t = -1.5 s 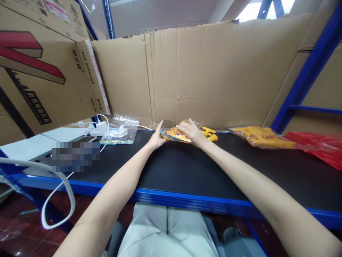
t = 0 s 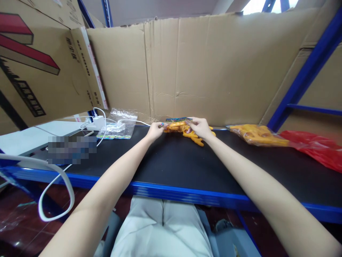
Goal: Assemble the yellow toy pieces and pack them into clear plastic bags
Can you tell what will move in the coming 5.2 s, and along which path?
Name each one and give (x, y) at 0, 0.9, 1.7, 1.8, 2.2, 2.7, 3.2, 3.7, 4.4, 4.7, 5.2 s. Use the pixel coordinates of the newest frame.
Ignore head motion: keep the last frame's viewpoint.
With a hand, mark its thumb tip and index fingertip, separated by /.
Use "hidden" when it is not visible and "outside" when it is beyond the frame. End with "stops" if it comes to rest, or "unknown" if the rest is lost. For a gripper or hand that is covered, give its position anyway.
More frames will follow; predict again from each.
clear plastic bag with colorful header: (177, 126) (183, 94) (167, 121) (166, 121) (174, 126) (176, 131) (178, 129) (172, 133) (182, 124) (176, 121) (181, 112)
left hand: (169, 126)/(169, 126) (153, 83)/(161, 85) (156, 114)/(157, 107) (157, 116)/(158, 108) (161, 128)/(162, 118) (160, 121)/(158, 125) (161, 121)/(160, 126) (157, 119)/(157, 125) (166, 123)/(163, 131) (157, 119)/(156, 129) (175, 136)/(187, 127)
right hand: (185, 121)/(184, 124) (200, 75)/(194, 75) (185, 112)/(182, 117) (185, 113)/(182, 117) (189, 118)/(188, 119) (192, 119)/(193, 119) (198, 117)/(198, 119) (190, 119)/(191, 120) (202, 115)/(202, 117) (193, 118)/(193, 121) (199, 113)/(198, 116)

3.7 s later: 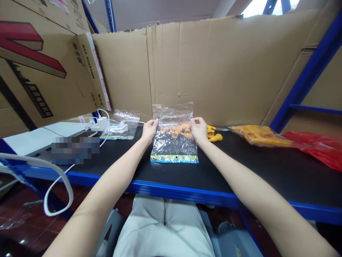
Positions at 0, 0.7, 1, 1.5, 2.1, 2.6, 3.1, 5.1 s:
clear plastic bag with colorful header: (174, 133) (183, 125) (177, 121) (183, 112) (130, 115) (124, 121) (124, 121) (123, 128)
clear plastic bag with colorful header: (259, 135) (259, 135) (259, 135) (259, 135) (259, 135) (259, 135) (259, 135) (261, 113)
left hand: (159, 119)/(159, 125) (168, 124)/(164, 132) (159, 120)/(158, 129) (177, 137)/(188, 127) (128, 132)/(137, 124) (122, 137)/(128, 126) (121, 139)/(123, 127) (141, 132)/(149, 125)
right hand: (191, 119)/(192, 121) (203, 115)/(204, 118) (194, 119)/(194, 121) (200, 114)/(200, 117) (193, 120)/(192, 118) (190, 123)/(189, 122) (190, 125)/(189, 124) (258, 108)/(268, 102)

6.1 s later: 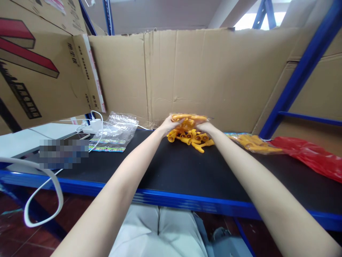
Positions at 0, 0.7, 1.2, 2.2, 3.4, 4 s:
clear plastic bag with colorful header: (189, 121) (189, 122) (188, 117) (169, 121) (177, 134) (172, 139)
left hand: (185, 119)/(185, 116) (181, 119)/(184, 115) (179, 110)/(180, 107) (158, 120)/(159, 123) (159, 123)/(158, 129) (153, 122)/(153, 124)

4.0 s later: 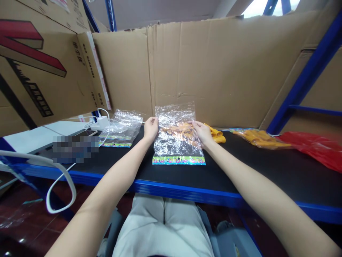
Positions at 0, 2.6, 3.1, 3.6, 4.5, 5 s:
clear plastic bag with colorful header: (177, 134) (125, 125) stops
clear plastic bag with colorful header: (260, 138) (262, 134) (200, 110) (184, 123) (186, 108) (183, 104)
left hand: (158, 118)/(158, 120) (161, 138)/(168, 130) (193, 118)/(184, 109) (179, 122)/(174, 114) (172, 102)/(174, 103) (169, 97)/(171, 98)
right hand: (192, 120)/(189, 123) (250, 131)/(258, 133) (210, 113)/(209, 110) (191, 129)/(196, 116) (195, 96)/(193, 96) (190, 85)/(188, 88)

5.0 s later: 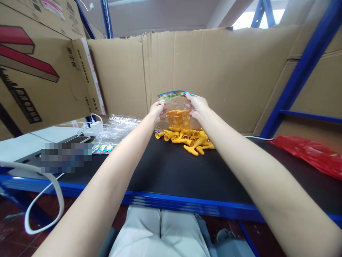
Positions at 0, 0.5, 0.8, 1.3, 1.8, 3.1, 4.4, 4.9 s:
clear plastic bag with colorful header: (177, 111) (165, 110) (162, 105) (169, 114) (173, 129) (177, 135) (120, 132) (119, 133)
left hand: (164, 103)/(166, 103) (148, 95)/(155, 101) (139, 85)/(149, 92) (159, 113)/(158, 115) (161, 117)/(164, 122) (161, 120)/(159, 128) (125, 144)/(131, 136) unknown
right hand: (185, 91)/(183, 94) (176, 92)/(175, 94) (177, 83)/(172, 89) (186, 120)/(180, 126) (195, 120)/(187, 125) (195, 119)/(195, 124) (191, 115)/(190, 116) (172, 138)/(163, 134)

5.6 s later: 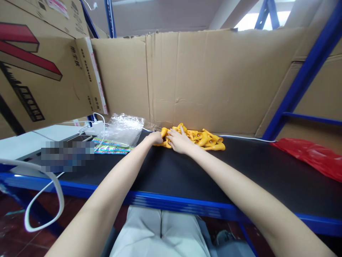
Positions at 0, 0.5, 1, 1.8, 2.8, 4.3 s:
left hand: (164, 141)/(162, 140) (169, 132)/(171, 130) (171, 133)/(172, 124) (167, 139)/(166, 130) (168, 139)/(166, 131) (146, 137)/(151, 135)
right hand: (170, 142)/(166, 138) (185, 132)/(181, 124) (185, 135)/(183, 130) (181, 136)/(178, 134) (182, 136)/(178, 133) (191, 134)/(190, 130)

